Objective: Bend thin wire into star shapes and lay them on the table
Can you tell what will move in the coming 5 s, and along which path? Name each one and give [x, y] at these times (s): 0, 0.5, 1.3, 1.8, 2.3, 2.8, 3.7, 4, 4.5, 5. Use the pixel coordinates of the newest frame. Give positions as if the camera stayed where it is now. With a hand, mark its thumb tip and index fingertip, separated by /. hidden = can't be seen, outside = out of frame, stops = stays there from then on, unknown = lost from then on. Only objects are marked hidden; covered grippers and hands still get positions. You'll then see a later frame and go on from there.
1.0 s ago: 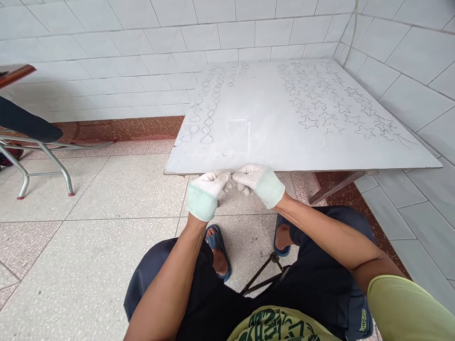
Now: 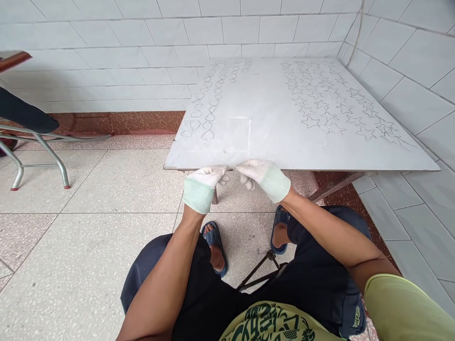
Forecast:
thin wire piece for a star: [231, 169] [231, 169] [233, 179] [231, 177] [231, 177] [231, 176] [230, 176] [230, 177] [232, 175] [235, 171]
left hand: [225, 168]/[227, 173] [224, 169]/[225, 175] [230, 174]/[226, 185] [229, 172]/[227, 183] [226, 170]/[225, 179] [226, 170]/[224, 179] [226, 168]/[225, 180] [225, 170]/[225, 180] [230, 171]/[227, 183] [235, 172]/[233, 181]
right hand: [234, 167]/[239, 176] [234, 166]/[234, 175] [230, 185]/[237, 194] [233, 184]/[236, 193] [233, 182]/[234, 190] [234, 180]/[233, 188] [228, 182]/[226, 189] [230, 184]/[229, 193] [230, 177]/[231, 188] [236, 171]/[237, 180]

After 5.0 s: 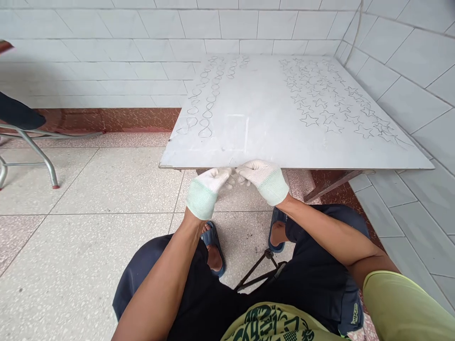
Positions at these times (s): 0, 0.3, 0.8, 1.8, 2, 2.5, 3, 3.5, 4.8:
thin wire piece for a star: [234, 170] [236, 168] [239, 167] [235, 175] [234, 176] [232, 175] [232, 172] [231, 174] [306, 131]
left hand: [234, 170]/[232, 180] [238, 179]/[233, 185] [235, 173]/[236, 176] [232, 172]/[230, 180] [232, 172]/[227, 181] [228, 170]/[225, 179] [229, 168]/[226, 180] [227, 168]/[225, 175] [235, 172]/[230, 184]
right hand: [235, 169]/[236, 179] [237, 168]/[239, 180] [239, 167]/[245, 177] [239, 175]/[244, 183] [238, 177]/[244, 186] [236, 176]/[242, 185] [234, 170]/[237, 181] [232, 176]/[237, 186] [306, 132]/[313, 138]

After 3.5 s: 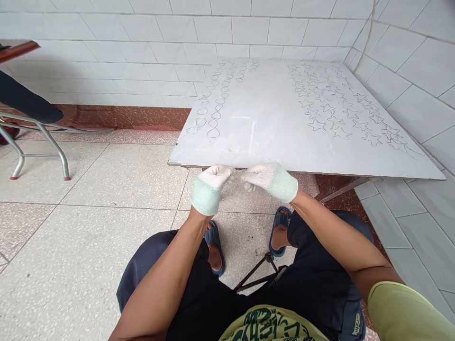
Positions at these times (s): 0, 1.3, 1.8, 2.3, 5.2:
thin wire piece for a star: [237, 174] [315, 134] [320, 135] stops
left hand: [233, 168]/[231, 175] [240, 172]/[235, 185] [242, 174]/[235, 184] [242, 175]/[235, 186] [253, 225]/[255, 217]
right hand: [237, 176]/[242, 186] [312, 136]/[319, 143] [322, 136]/[325, 148] [342, 128]/[335, 141] [241, 146]/[247, 144]

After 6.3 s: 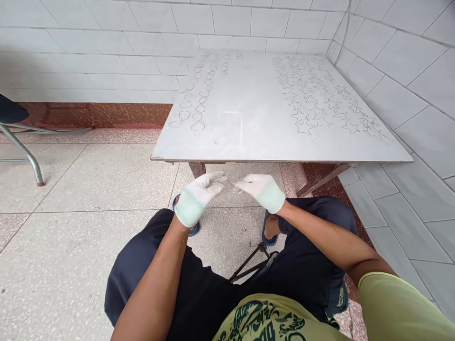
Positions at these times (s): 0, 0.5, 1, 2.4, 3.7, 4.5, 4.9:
thin curved wire piece: [230, 184] [221, 186] [225, 187] [234, 190] [241, 194] [234, 182] [234, 180]
left hand: [226, 185]/[226, 176] [212, 175]/[216, 176] [215, 180]/[218, 187] [234, 189]/[229, 197] [247, 201]/[245, 196] [234, 188]/[229, 198] [232, 191]/[228, 199]
right hand: [233, 183]/[236, 191] [223, 187]/[231, 193] [232, 190]/[240, 196] [234, 190]/[231, 190] [245, 185]/[246, 190] [238, 199]/[233, 196] [238, 203]/[237, 202]

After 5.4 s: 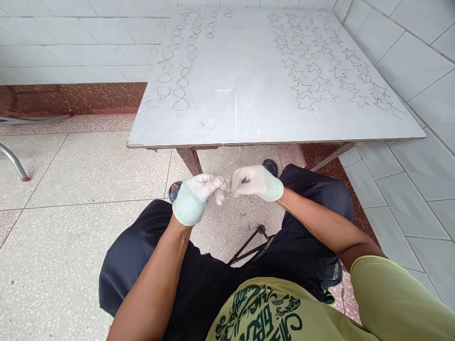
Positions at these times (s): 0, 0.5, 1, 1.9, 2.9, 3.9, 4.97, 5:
thin curved wire piece: [225, 168] [220, 167] [216, 162] [217, 174] [217, 176] [221, 166] [228, 178] [227, 178]
left hand: [227, 177]/[222, 191] [225, 174]/[221, 188] [231, 184]/[228, 187] [234, 190]/[231, 187] [234, 185]/[231, 183] [230, 182]/[230, 182] [221, 181]/[224, 194] [220, 180]/[224, 192]
right hand: [232, 193]/[235, 193] [235, 199]/[237, 197] [237, 191]/[239, 190] [238, 188]/[242, 188] [236, 189]/[240, 188] [240, 184]/[244, 185] [234, 179]/[235, 182] [234, 179]/[234, 182]

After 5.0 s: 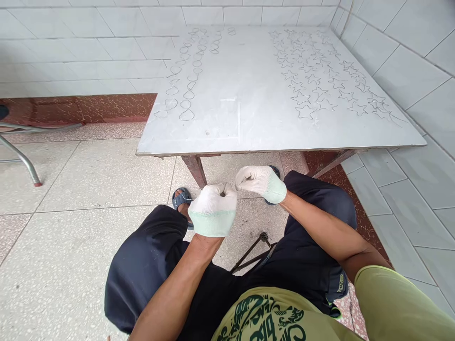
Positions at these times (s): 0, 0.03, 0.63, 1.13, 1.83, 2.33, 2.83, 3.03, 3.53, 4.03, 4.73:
thin curved wire piece: [230, 185] [230, 184] [228, 182] [228, 188] [229, 188] [228, 194] [226, 189] stops
left hand: [223, 187]/[227, 200] [223, 186]/[227, 198] [226, 181]/[229, 190] [227, 187]/[227, 184] [231, 187]/[230, 189] [228, 187]/[229, 187] [225, 181]/[224, 184] [227, 183]/[225, 188] [223, 188]/[225, 191] [227, 190]/[227, 194] [224, 194]/[222, 199]
right hand: [236, 185]/[237, 188] [236, 185]/[237, 188] [235, 181]/[235, 184] [233, 185]/[234, 187] [232, 185]/[233, 187] [234, 183]/[235, 186] [227, 189]/[225, 192] [230, 184]/[229, 190] [230, 183]/[232, 189] [232, 185]/[233, 190] [234, 188]/[230, 190]

